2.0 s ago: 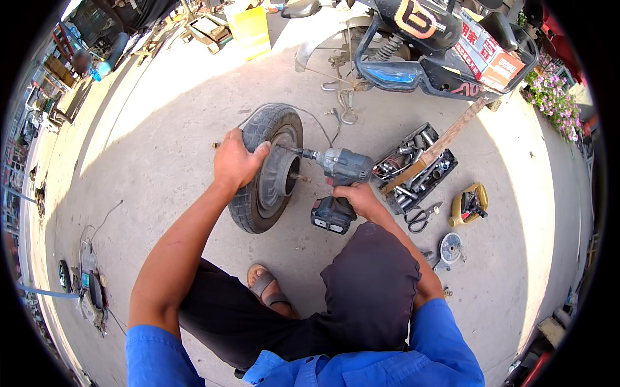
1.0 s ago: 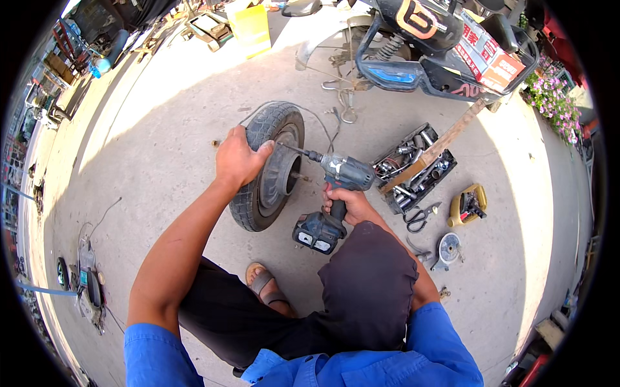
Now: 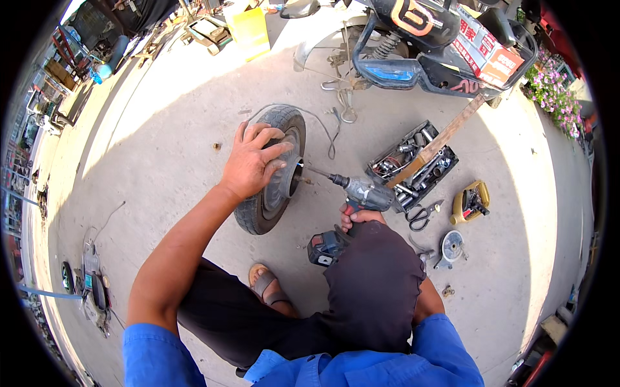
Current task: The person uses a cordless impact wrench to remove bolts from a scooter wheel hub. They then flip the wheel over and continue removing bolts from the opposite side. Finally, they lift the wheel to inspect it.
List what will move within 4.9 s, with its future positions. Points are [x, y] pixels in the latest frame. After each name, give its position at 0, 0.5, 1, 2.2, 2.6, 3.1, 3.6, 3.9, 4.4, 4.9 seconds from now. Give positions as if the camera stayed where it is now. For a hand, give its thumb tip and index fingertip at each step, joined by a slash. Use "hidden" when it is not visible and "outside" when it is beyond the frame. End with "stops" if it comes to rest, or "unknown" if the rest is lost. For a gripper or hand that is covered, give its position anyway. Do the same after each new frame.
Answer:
cordless impact wrench: [356, 205] [353, 202] [353, 201] [364, 200] [365, 194] [346, 185] [340, 183] [339, 183] [341, 178] [343, 183]
left hand: [280, 165]/[289, 147] [285, 170]/[291, 166] [286, 169]/[288, 166] [285, 182]/[287, 177] [284, 174]/[283, 141] [258, 169]/[243, 129] [251, 172]/[235, 132] [252, 171]/[236, 132] [252, 170]/[238, 130] [256, 168]/[242, 128]
right hand: [354, 216]/[343, 209] [349, 215]/[339, 208] [349, 215]/[337, 206] [360, 212]/[349, 201] [358, 200]/[353, 194] [338, 188]/[333, 182] [331, 187]/[326, 182] [330, 186]/[327, 182] [331, 181]/[330, 176] [333, 184]/[331, 180]

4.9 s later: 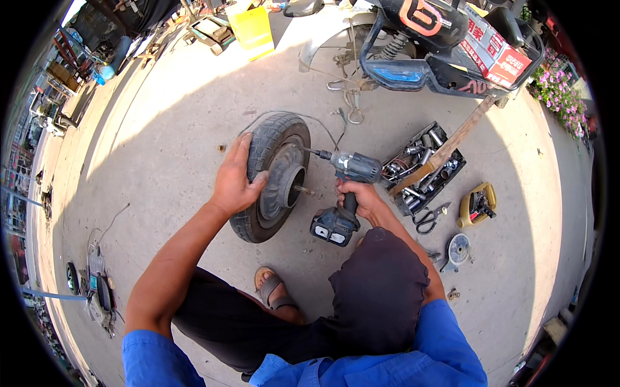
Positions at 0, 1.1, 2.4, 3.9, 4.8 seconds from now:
scooter wheel with hub motor: [271, 178] [277, 180] [280, 180] [262, 173] [260, 171]
cordless impact wrench: [350, 187] [356, 203] [371, 203] [344, 198] [334, 190]
left hand: [261, 173]/[247, 133] [277, 179]/[281, 174] [276, 196]/[281, 191] [236, 158]/[222, 134] [235, 162]/[220, 133]
right hand: [339, 188]/[338, 184] [353, 216]/[341, 207] [368, 215]/[358, 204] [335, 198]/[333, 195] [324, 191]/[321, 188]

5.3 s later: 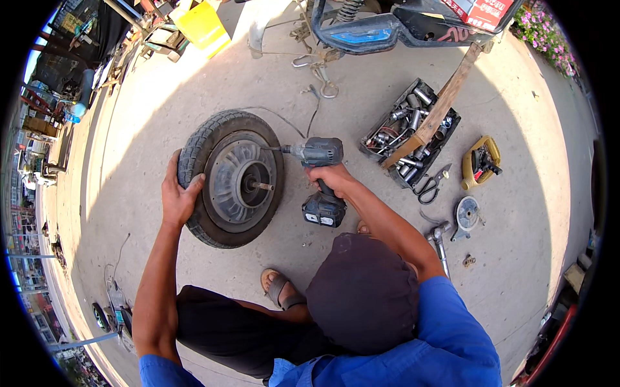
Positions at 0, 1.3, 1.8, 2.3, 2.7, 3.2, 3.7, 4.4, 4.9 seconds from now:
scooter wheel with hub motor: [232, 179] [236, 179] [241, 180] [246, 179] [246, 179] [258, 184] [245, 176] [236, 175] [235, 175]
cordless impact wrench: [323, 172] [335, 177] [339, 183] [335, 188] [343, 186] [356, 188] [350, 192] [329, 195] [324, 194]
left hand: [203, 176]/[182, 150] [207, 173]/[183, 146] [225, 173]/[224, 151] [238, 174]/[239, 167] [239, 184]/[239, 177] [255, 208]/[258, 191] [220, 159]/[195, 139] [200, 162]/[180, 145] [199, 163]/[179, 147]
right hand: [310, 177]/[308, 172] [324, 180]/[322, 175] [333, 195]/[321, 189] [329, 200]/[315, 195] [339, 196]/[323, 189] [349, 195]/[340, 187] [340, 198]/[337, 193] [318, 199]/[315, 195] [313, 197]/[311, 193]

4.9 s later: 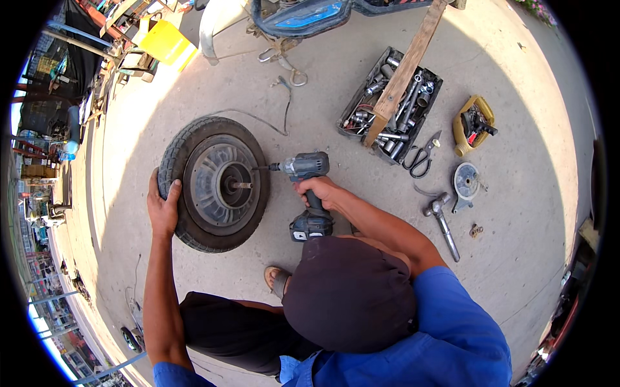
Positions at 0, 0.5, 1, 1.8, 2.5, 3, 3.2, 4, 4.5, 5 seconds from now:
cordless impact wrench: [309, 185] [309, 182] [306, 183] [307, 182] [317, 184] [323, 179] [311, 180] [316, 183] [330, 180] [326, 193]
left hand: [177, 181]/[159, 168] [179, 179]/[160, 166] [178, 180]/[160, 167] [179, 179]/[161, 165] [181, 179]/[161, 164] [192, 179]/[174, 155] [200, 183]/[192, 162] [208, 194]/[208, 185] [203, 207]/[202, 193] [182, 182]/[157, 162]
right hand: [298, 190]/[296, 186] [299, 190]/[298, 185] [293, 189]/[293, 184] [293, 188]/[295, 184] [304, 189]/[304, 185] [319, 191]/[309, 183] [307, 194]/[296, 188] [313, 195]/[300, 191] [322, 190]/[316, 182] [315, 202]/[310, 197]

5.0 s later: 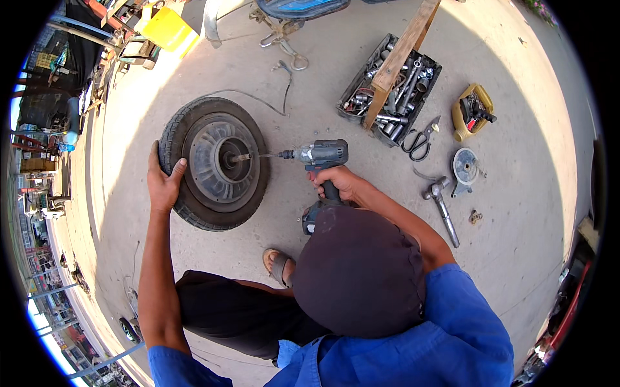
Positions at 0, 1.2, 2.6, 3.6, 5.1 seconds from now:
cordless impact wrench: [326, 172] [312, 182] [311, 183] [333, 165] [317, 159]
left hand: [183, 159]/[159, 141] [182, 165]/[157, 144] [186, 161]/[161, 138] [193, 155]/[163, 134] [213, 152]/[212, 150]
right hand: [315, 181]/[310, 176] [301, 189]/[300, 187] [300, 191]/[302, 186] [331, 177]/[322, 171] [314, 177]/[301, 165]

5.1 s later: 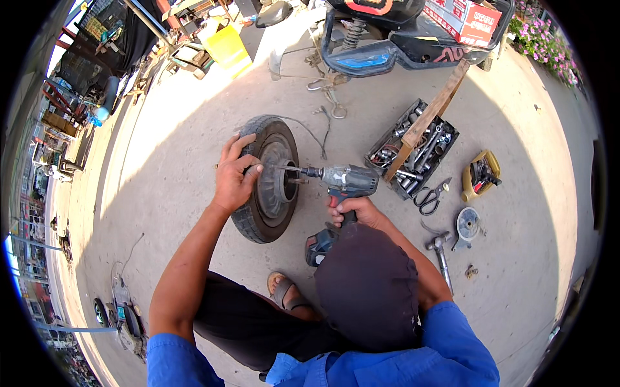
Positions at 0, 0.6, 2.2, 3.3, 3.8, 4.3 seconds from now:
scooter wheel with hub motor: [265, 179] [260, 181] [255, 184] [286, 192] [279, 227] [284, 241]
cordless impact wrench: [345, 195] [416, 209] hidden hidden hidden hidden
left hand: [259, 169]/[258, 168] [259, 180]/[258, 173] [247, 168]/[222, 142] [239, 187]/[231, 166] [205, 220]/[213, 218] [237, 251]/[248, 253]
right hand: [340, 210]/[330, 199] [400, 225]/[393, 214] [442, 256]/[437, 255] [391, 223]/[390, 229] [323, 196]/[320, 211] [319, 214]/[324, 217]

